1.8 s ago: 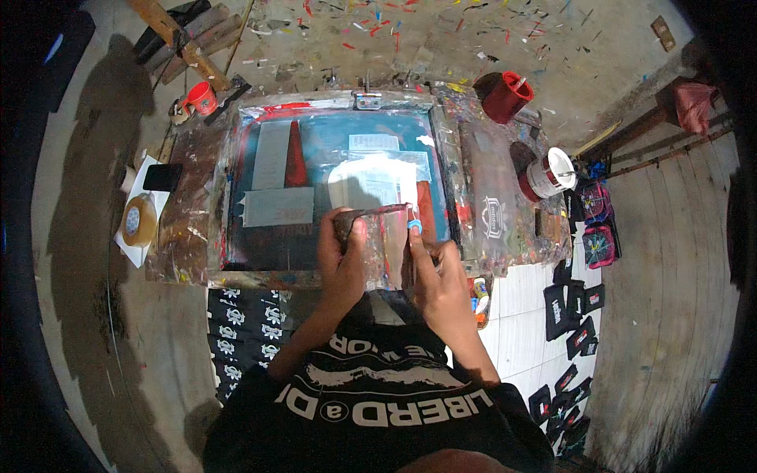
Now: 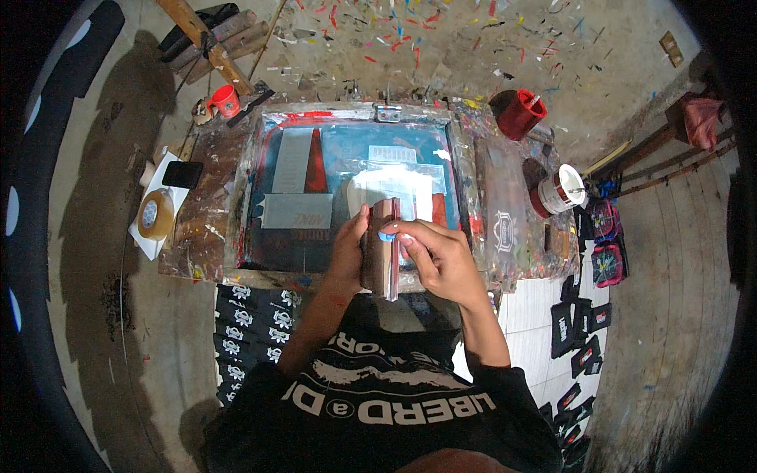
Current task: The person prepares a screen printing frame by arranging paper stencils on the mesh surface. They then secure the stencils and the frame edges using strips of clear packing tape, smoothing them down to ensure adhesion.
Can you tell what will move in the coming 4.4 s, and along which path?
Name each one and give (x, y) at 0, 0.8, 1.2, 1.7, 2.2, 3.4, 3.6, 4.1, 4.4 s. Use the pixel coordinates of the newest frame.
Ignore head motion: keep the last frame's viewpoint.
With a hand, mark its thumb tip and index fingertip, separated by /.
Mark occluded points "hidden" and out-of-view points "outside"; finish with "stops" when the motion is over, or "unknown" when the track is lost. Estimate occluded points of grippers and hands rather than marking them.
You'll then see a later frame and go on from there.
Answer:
wooden squeegee: (382, 248) (365, 225) (392, 249) (393, 255) (401, 258) (371, 212) (398, 242) (432, 249) (467, 278)
small blue cloth: (387, 235) (400, 304) (443, 241) (425, 233) (427, 257) (420, 316) (496, 285) (560, 240) (544, 235)
left hand: (359, 207)/(388, 210) (329, 187)/(350, 186) (376, 207)/(392, 208) (377, 212)/(396, 214) (387, 217)/(407, 222) (359, 186)/(393, 187) (403, 208)/(442, 224) (448, 216)/(476, 253) (497, 247)/(507, 279)
right hand: (405, 242)/(391, 227) (419, 314)/(403, 304) (458, 243)/(447, 234) (434, 240)/(429, 222) (434, 261)/(427, 244) (434, 313)/(430, 303) (504, 282)/(500, 274) (576, 245)/(577, 247) (488, 301)/(475, 295)

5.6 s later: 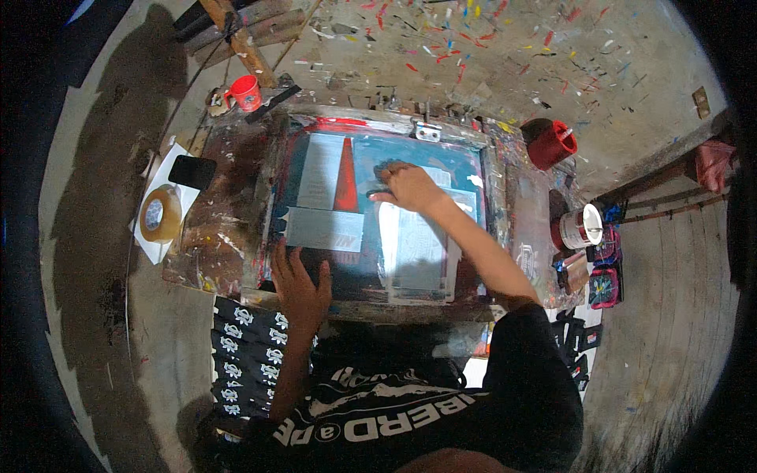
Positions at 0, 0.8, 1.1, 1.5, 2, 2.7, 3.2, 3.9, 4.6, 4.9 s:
ink-smeared clear tape sheet: (414, 246) (422, 256) (443, 269) (474, 309) (516, 346) (538, 368) (502, 337) (478, 336) hidden hidden
left hand: (323, 263)/(296, 248) (316, 264)/(293, 249) (312, 265)/(290, 250) (311, 263)/(292, 249) (309, 264)/(291, 249) (290, 253)/(277, 239) (279, 248)/(260, 239) (255, 247)/(244, 234) (262, 269)/(250, 254) (289, 277)/(274, 265)
right hand: (373, 195)/(388, 180) (454, 241)/(451, 235) (486, 287)/(479, 276) (512, 338)/(507, 328) (558, 387)/(557, 380) (554, 380)/(550, 371) (513, 341)/(513, 333) (461, 325)/(468, 322) (455, 337)/(461, 337) (481, 338)/(482, 340)

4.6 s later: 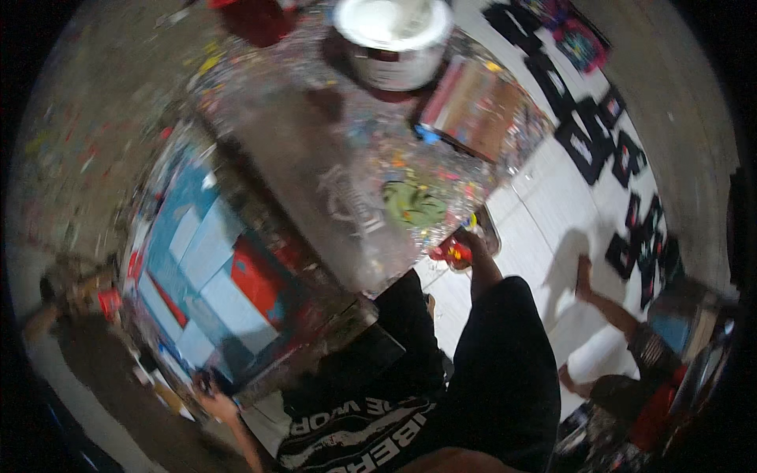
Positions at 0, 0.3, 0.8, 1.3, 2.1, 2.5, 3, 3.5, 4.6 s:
metal screw clamp: (142, 209) (142, 209) (142, 209) (197, 153) hidden hidden hidden hidden (185, 160)
left hand: (209, 377)/(198, 372) (223, 369)/(210, 370) (221, 366)/(206, 367) (224, 371)/(209, 368) (219, 344)/(204, 350) (213, 344)/(196, 349) (215, 342)/(200, 347) (210, 334)/(197, 335) (215, 366)/(204, 365)
right hand: (457, 240)/(465, 232) (482, 225)/(486, 224) (143, 216)/(153, 195) (159, 134)/(171, 123) (207, 352)/(202, 343) (202, 348)/(197, 338) (192, 333)/(188, 323) (144, 208)/(148, 197) (156, 153)/(172, 142)

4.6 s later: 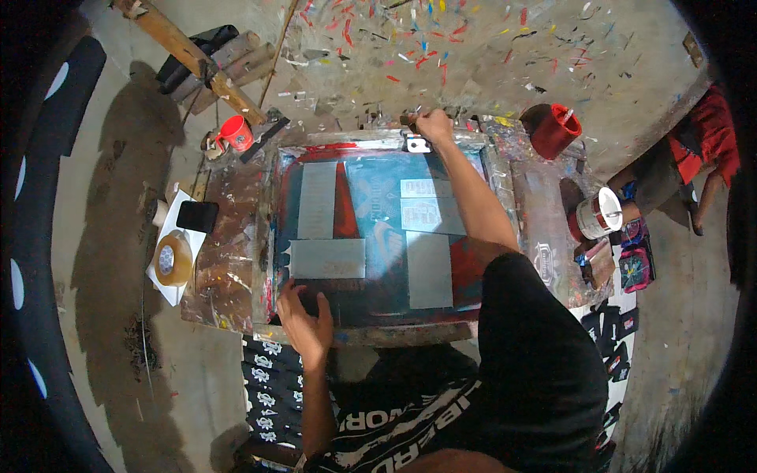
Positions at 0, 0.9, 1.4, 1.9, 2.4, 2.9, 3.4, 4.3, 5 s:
screen printing frame with blue mesh: (378, 234) (378, 234) (378, 234) (378, 234) (378, 234) (378, 234) (378, 234) (379, 232) (327, 124)
metal screw clamp: (418, 144) (414, 144) (401, 144) (417, 144) (403, 146) (425, 138) (432, 144) (501, 139) hidden
left hand: (318, 298)/(302, 289) (316, 300)/(300, 288) (307, 300)/(294, 294) (307, 298)/(292, 293) (314, 312)/(297, 306) (327, 290)/(311, 286) (332, 292)/(313, 284) (267, 242)/(247, 250) unknown
right hand: (409, 117)/(419, 124) (404, 116)/(416, 121) (394, 125)/(407, 131) (393, 85)/(408, 85) (373, 112)/(371, 106) (397, 106)/(409, 107) (429, 115)/(437, 111) (491, 125)/(505, 124) unknown

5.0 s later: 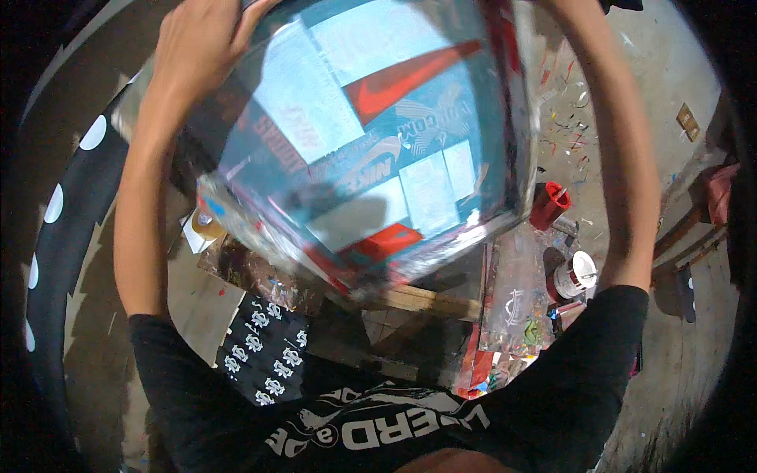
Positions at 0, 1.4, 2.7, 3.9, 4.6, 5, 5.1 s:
screen printing frame with blue mesh: (361, 136) (377, 265) (390, 259) stops
left hand: (279, 2)/outside (267, 248)/(267, 263) (290, 244)/(276, 255) (292, 243)/(278, 244) (436, 206)/(419, 187) stops
right hand: outside (475, 321)/(492, 324) (432, 359)/(444, 333) (436, 362)/(445, 335) stops

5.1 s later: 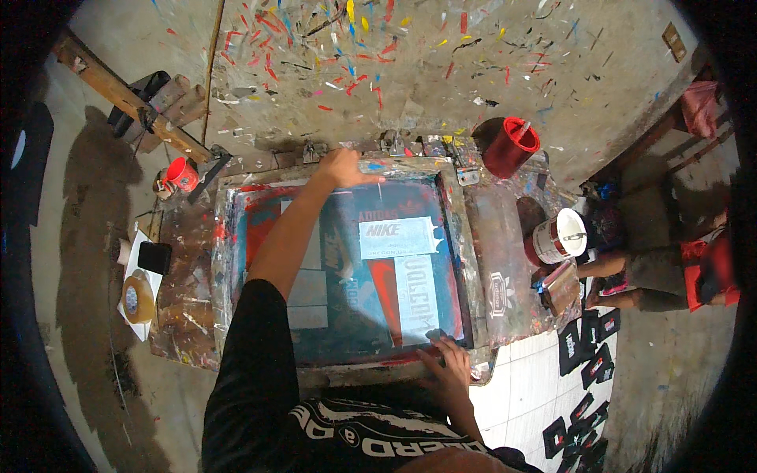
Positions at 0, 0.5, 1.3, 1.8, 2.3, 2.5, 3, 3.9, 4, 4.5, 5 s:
metal screw clamp: (467, 176) (467, 176) (389, 168) (360, 178) (364, 178) (359, 178) (364, 179) (361, 182) stops
left hand: (379, 184)/(348, 161) (341, 184)/(334, 160) (355, 190)/(340, 150) (344, 182)/(345, 151) stops
right hand: (420, 381)/(420, 354) (436, 299)/(441, 274) (379, 140)/(391, 142) (353, 150)/(366, 151) (349, 113)/(351, 127) (338, 110)/(338, 118) (346, 143)/(351, 136) (344, 142)/(352, 134) (334, 146)/(347, 141) (333, 139)/(361, 150) (334, 143)/(362, 154)

